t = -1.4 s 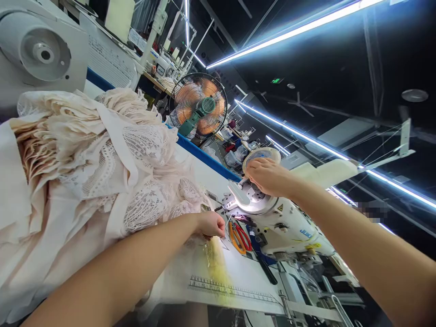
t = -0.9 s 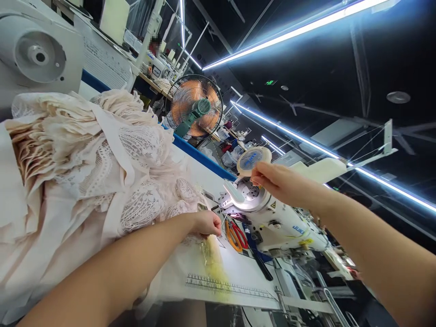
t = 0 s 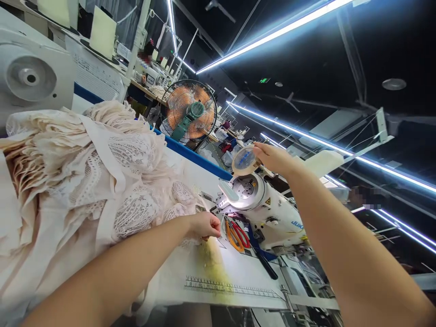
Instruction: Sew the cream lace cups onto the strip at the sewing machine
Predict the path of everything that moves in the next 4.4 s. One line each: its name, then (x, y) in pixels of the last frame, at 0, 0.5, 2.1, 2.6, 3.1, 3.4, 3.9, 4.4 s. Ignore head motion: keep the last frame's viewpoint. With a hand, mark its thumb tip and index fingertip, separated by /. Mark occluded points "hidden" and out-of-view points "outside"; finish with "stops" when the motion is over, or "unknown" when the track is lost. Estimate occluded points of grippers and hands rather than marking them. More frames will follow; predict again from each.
round hinged JUKI sewing machine cover: (246, 161) (243, 187) stops
left hand: (223, 239)/(216, 235) (263, 280)/(260, 277) unknown
right hand: (256, 149)/(254, 152) (274, 224)/(260, 210) (223, 179)/(226, 177) (224, 233)/(214, 216) (223, 229)/(218, 229) (219, 230)/(213, 227) (227, 232)/(214, 232) (233, 256)/(230, 265)

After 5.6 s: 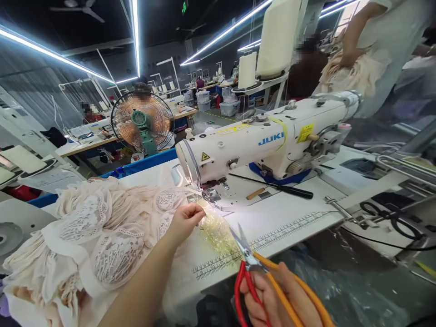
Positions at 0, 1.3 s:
red- and orange-handled scissors bunch: (262, 277) (232, 193)
right hand: (275, 255)/(246, 292) (228, 215)/(230, 215)

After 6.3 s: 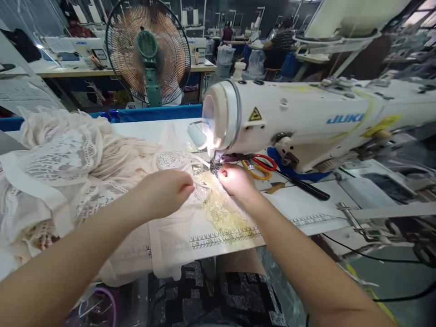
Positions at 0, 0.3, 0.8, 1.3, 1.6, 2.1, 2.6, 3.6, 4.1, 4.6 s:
left hand: (193, 184)/(188, 189) (205, 175)/(207, 175) (212, 172)/(211, 177) (205, 170)/(208, 172) (208, 174)/(210, 176) (210, 177)/(210, 182) (206, 169)/(208, 172) (206, 171)/(210, 173) (206, 174)/(215, 172) (206, 173)/(214, 171)
right hand: (223, 174)/(221, 180) (219, 173)/(221, 181) (215, 174)/(215, 178) (217, 171)/(220, 180) (216, 173)/(218, 180) (212, 178)/(211, 174) (219, 174)/(222, 180) (219, 172)/(220, 178) stops

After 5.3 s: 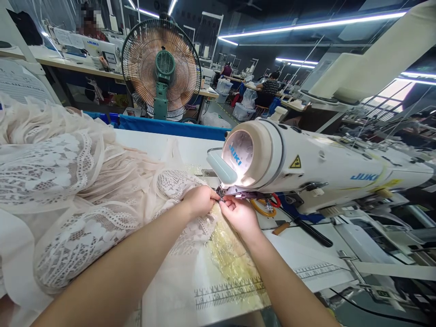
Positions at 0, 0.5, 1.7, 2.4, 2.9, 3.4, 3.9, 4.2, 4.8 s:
left hand: (213, 203)/(221, 200) (212, 202)/(221, 199) (219, 201)/(218, 204) (216, 211)/(215, 212) (212, 211)/(212, 213) (209, 211)/(211, 212) (208, 211)/(211, 212) (211, 209)/(213, 212) (214, 195)/(216, 198)

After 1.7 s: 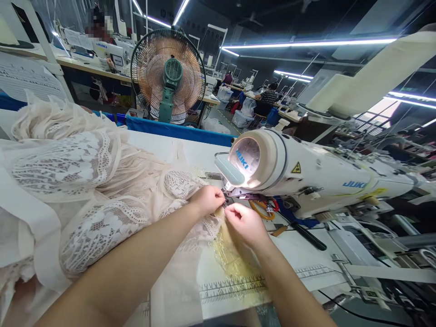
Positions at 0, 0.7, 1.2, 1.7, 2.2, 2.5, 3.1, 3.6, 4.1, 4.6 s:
left hand: (222, 203)/(222, 205) (221, 212)/(220, 212) (217, 212)/(217, 213) (213, 212)/(216, 212) (212, 212)/(215, 212) (215, 209)/(217, 213) (218, 197)/(219, 200) (217, 198)/(218, 201) (223, 203)/(224, 203) (223, 202)/(220, 206)
right hand: (224, 215)/(225, 218) (234, 207)/(237, 207) (237, 212)/(236, 206) (228, 208)/(234, 214) (227, 202)/(228, 211) (230, 202)/(229, 211) (228, 203)/(224, 208) (230, 203)/(230, 214) (230, 208)/(234, 216) (225, 207)/(225, 209)

